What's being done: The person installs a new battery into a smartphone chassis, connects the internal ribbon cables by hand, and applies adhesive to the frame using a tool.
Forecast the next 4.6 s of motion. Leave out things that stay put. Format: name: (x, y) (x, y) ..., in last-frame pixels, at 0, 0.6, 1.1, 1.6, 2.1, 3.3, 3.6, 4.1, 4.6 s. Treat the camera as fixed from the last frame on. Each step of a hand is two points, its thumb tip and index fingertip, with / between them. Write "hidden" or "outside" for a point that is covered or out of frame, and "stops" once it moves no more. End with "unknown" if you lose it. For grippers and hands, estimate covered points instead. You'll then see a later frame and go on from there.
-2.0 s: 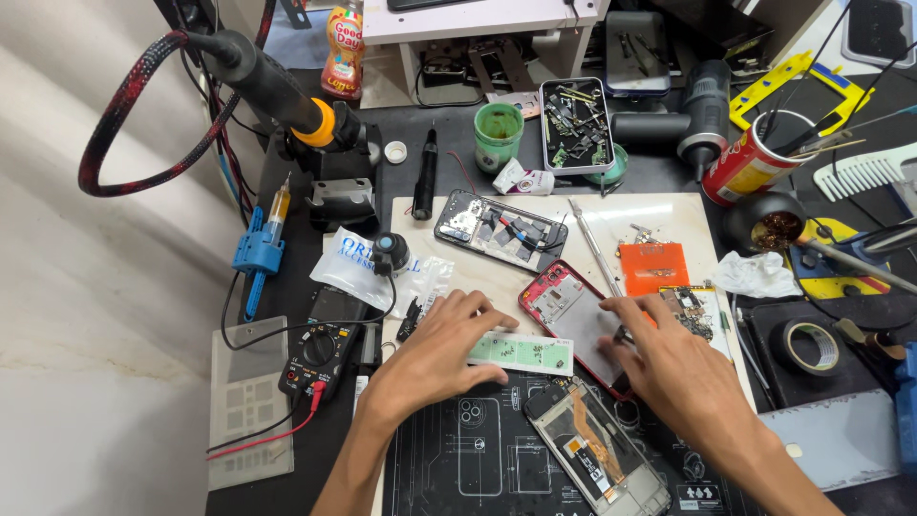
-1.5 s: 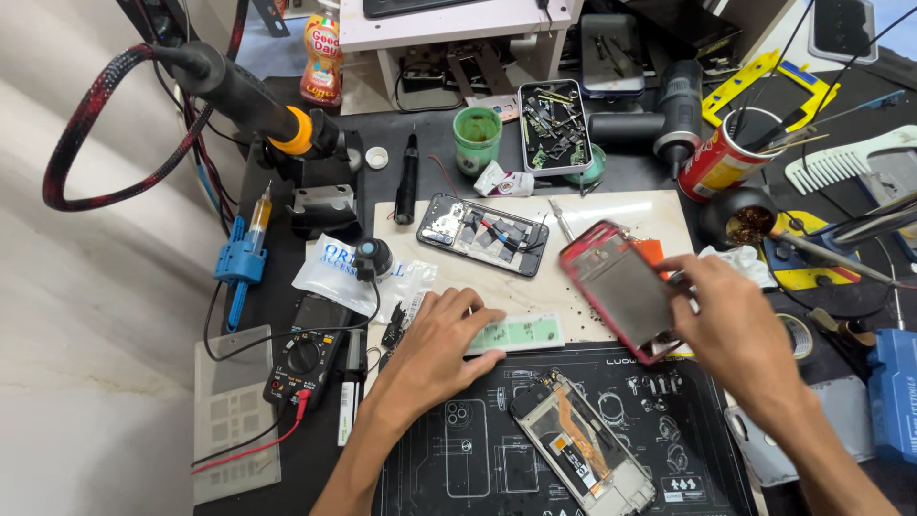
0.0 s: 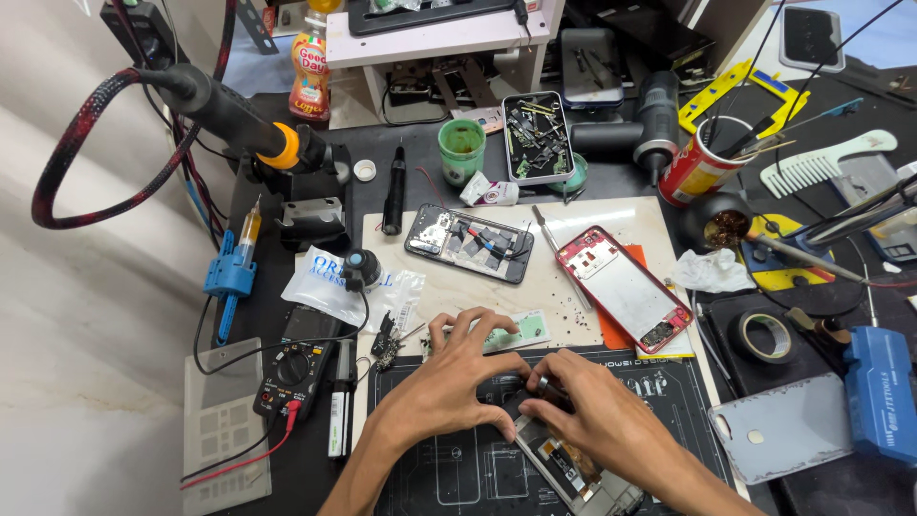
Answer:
phone chassis with orange ribbon cable: (576, 462) (567, 437) stops
small black speaker module: hidden (549, 375) (545, 336) (545, 315) (494, 304) (476, 306) (475, 307) (475, 308) hidden
small black and silver screwdriver: hidden hidden (596, 325) (601, 311) (542, 314) hidden hidden hidden hidden
left hand: (514, 453)/(520, 382) (519, 433)/(503, 384) (481, 346)/(471, 320) (480, 350)/(478, 315) (476, 348)/(478, 296) (474, 341)/(479, 320) (471, 338)/(481, 322) (474, 341)/(475, 330) (476, 328)/(474, 314)
right hand: (523, 408)/(534, 380) (528, 396)/(532, 378) (560, 338)/(560, 330) (562, 323)/(566, 316) (511, 321)/(500, 295) (486, 306)/(485, 289) (485, 305)/(484, 292) (486, 307)/(483, 294) (486, 313)/(488, 299)

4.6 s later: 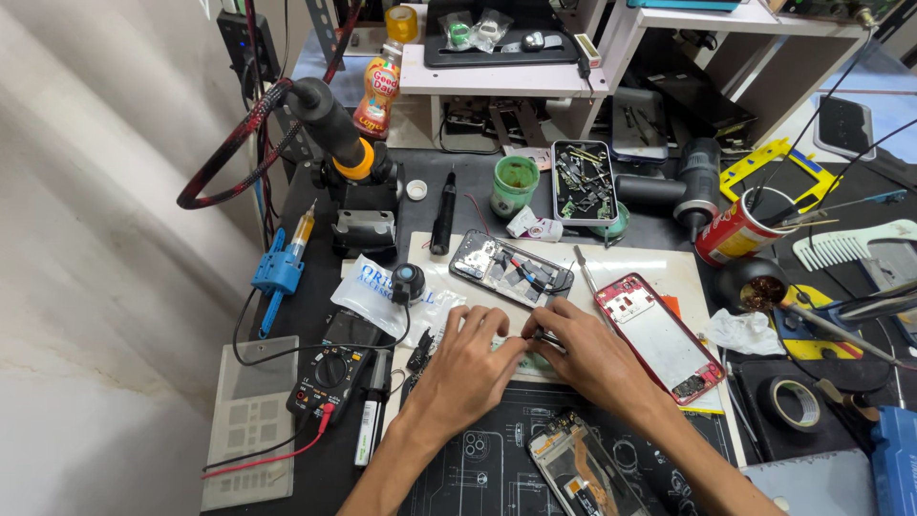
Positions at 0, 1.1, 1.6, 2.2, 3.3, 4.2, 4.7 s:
red phone frame: (659, 338) (670, 335) (651, 340) (650, 338) (649, 339) (649, 338) (681, 333)
small black and silver screwdriver: hidden (687, 402) (688, 400) (678, 399) (679, 396) (679, 398) (706, 394)
left hand: (520, 360)/(519, 346) (509, 357)/(504, 350) (510, 363)/(508, 348) (503, 364)/(506, 350) (498, 378)/(515, 364) (500, 376)/(521, 362) (520, 382)/(531, 341)
right hand: (530, 346)/(533, 333) (669, 414)/(657, 379) (656, 400)/(664, 378) (653, 398)/(661, 373) (655, 400)/(662, 375) (655, 398)/(663, 374) (680, 391)/(692, 373)

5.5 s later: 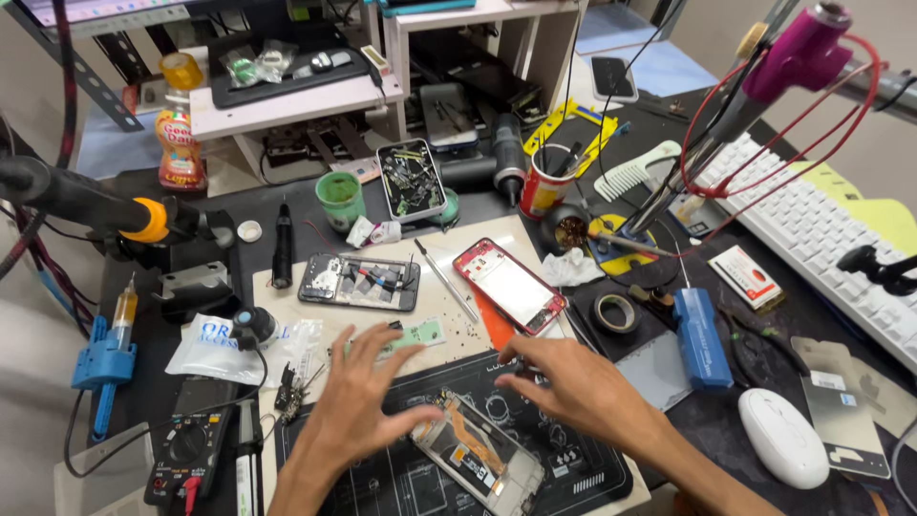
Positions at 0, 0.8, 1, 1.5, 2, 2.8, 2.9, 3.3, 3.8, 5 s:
phone chassis with orange ribbon cable: (476, 451) (478, 449) (477, 446) (474, 419) (471, 417) stops
left hand: (444, 424)/(418, 345) (457, 505)/(461, 401) (460, 498)/(454, 396) (464, 469)/(439, 381) (468, 465)/(441, 379) (467, 465)/(438, 380) (466, 463)/(440, 378) (466, 458)/(443, 376) stops
right hand: (494, 386)/(507, 363) (505, 385)/(514, 360) (499, 393)/(507, 368) (492, 467)/(491, 380) (496, 477)/(490, 383) (501, 467)/(496, 380) (500, 468)/(494, 378) (502, 465)/(497, 377) stops

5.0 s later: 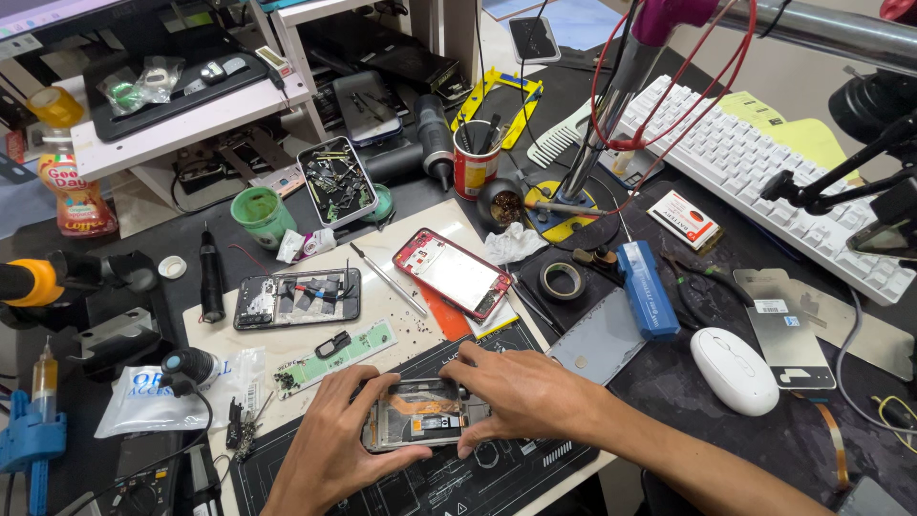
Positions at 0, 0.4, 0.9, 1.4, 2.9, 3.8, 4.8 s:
phone chassis with orange ribbon cable: (427, 414) (425, 413) (427, 414) (426, 413) (425, 411) (398, 389) (387, 389)
left hand: (426, 460)/(395, 378) (425, 459)/(394, 377) (425, 459)/(394, 377) (426, 460)/(395, 376) (426, 454)/(397, 381) (395, 419)/(351, 337) (390, 426)/(370, 352)
right hand: (464, 462)/(451, 375) (462, 461)/(449, 375) (464, 461)/(450, 373) (464, 461)/(450, 373) (462, 458)/(448, 373) (428, 453)/(437, 367) (425, 461)/(410, 366)

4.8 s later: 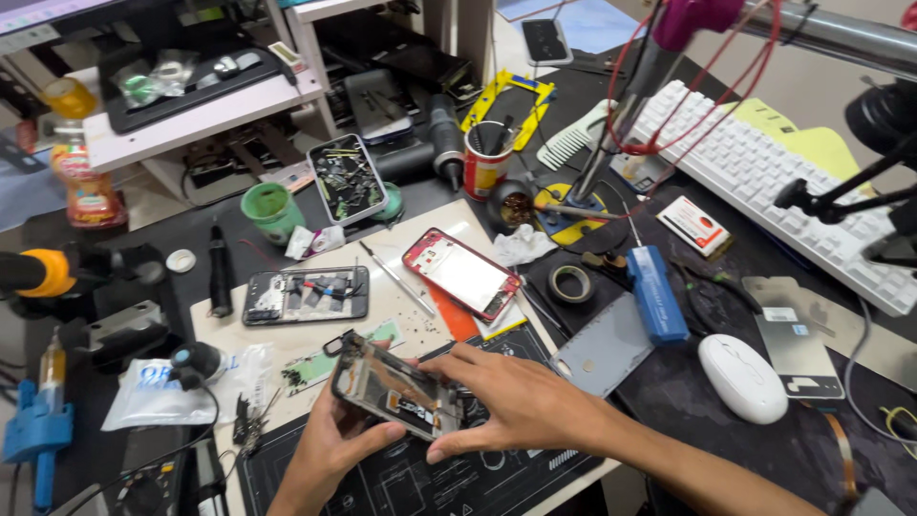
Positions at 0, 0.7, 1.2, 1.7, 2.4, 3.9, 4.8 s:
phone chassis with orange ribbon cable: (398, 390) (372, 394) (351, 392) (356, 408) (383, 421) (441, 405) (445, 415)
left hand: (400, 427)/(381, 352) (361, 401)/(375, 344) (307, 373)/(378, 359) (315, 380)/(386, 362) (350, 387)/(405, 373) (413, 365)/(466, 377) (424, 377)/(461, 357)
right hand: (435, 464)/(423, 367) (511, 306)/(492, 266) (527, 285)/(527, 273) (515, 289)/(517, 276) (411, 367)/(411, 343) (474, 355)/(480, 338) (479, 363)/(487, 348)

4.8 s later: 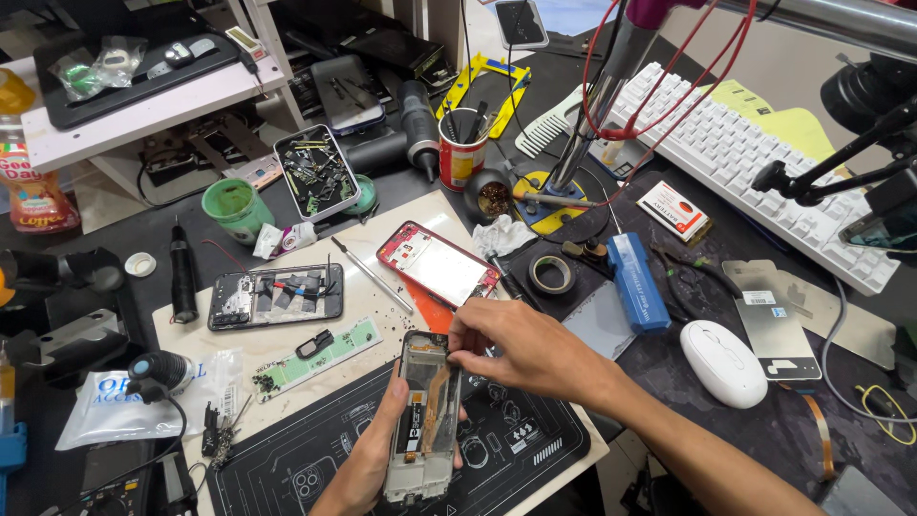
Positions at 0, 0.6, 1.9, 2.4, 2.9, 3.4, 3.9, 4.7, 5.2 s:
left hand: (398, 378)/(437, 354) (393, 378)/(445, 375) (385, 378)/(444, 375) (379, 378)/(440, 375) (376, 375)/(437, 380) (375, 378)/(432, 371) (377, 376)/(437, 375) (382, 379)/(440, 377) (391, 378)/(434, 356)
right hand: (455, 361)/(462, 345) (451, 363)/(457, 347) (449, 348)/(443, 329) (450, 351)/(441, 329) (448, 355)/(437, 331) (446, 357)/(436, 331) (444, 356)/(438, 334) (446, 355)/(444, 335) (448, 356)/(456, 338)

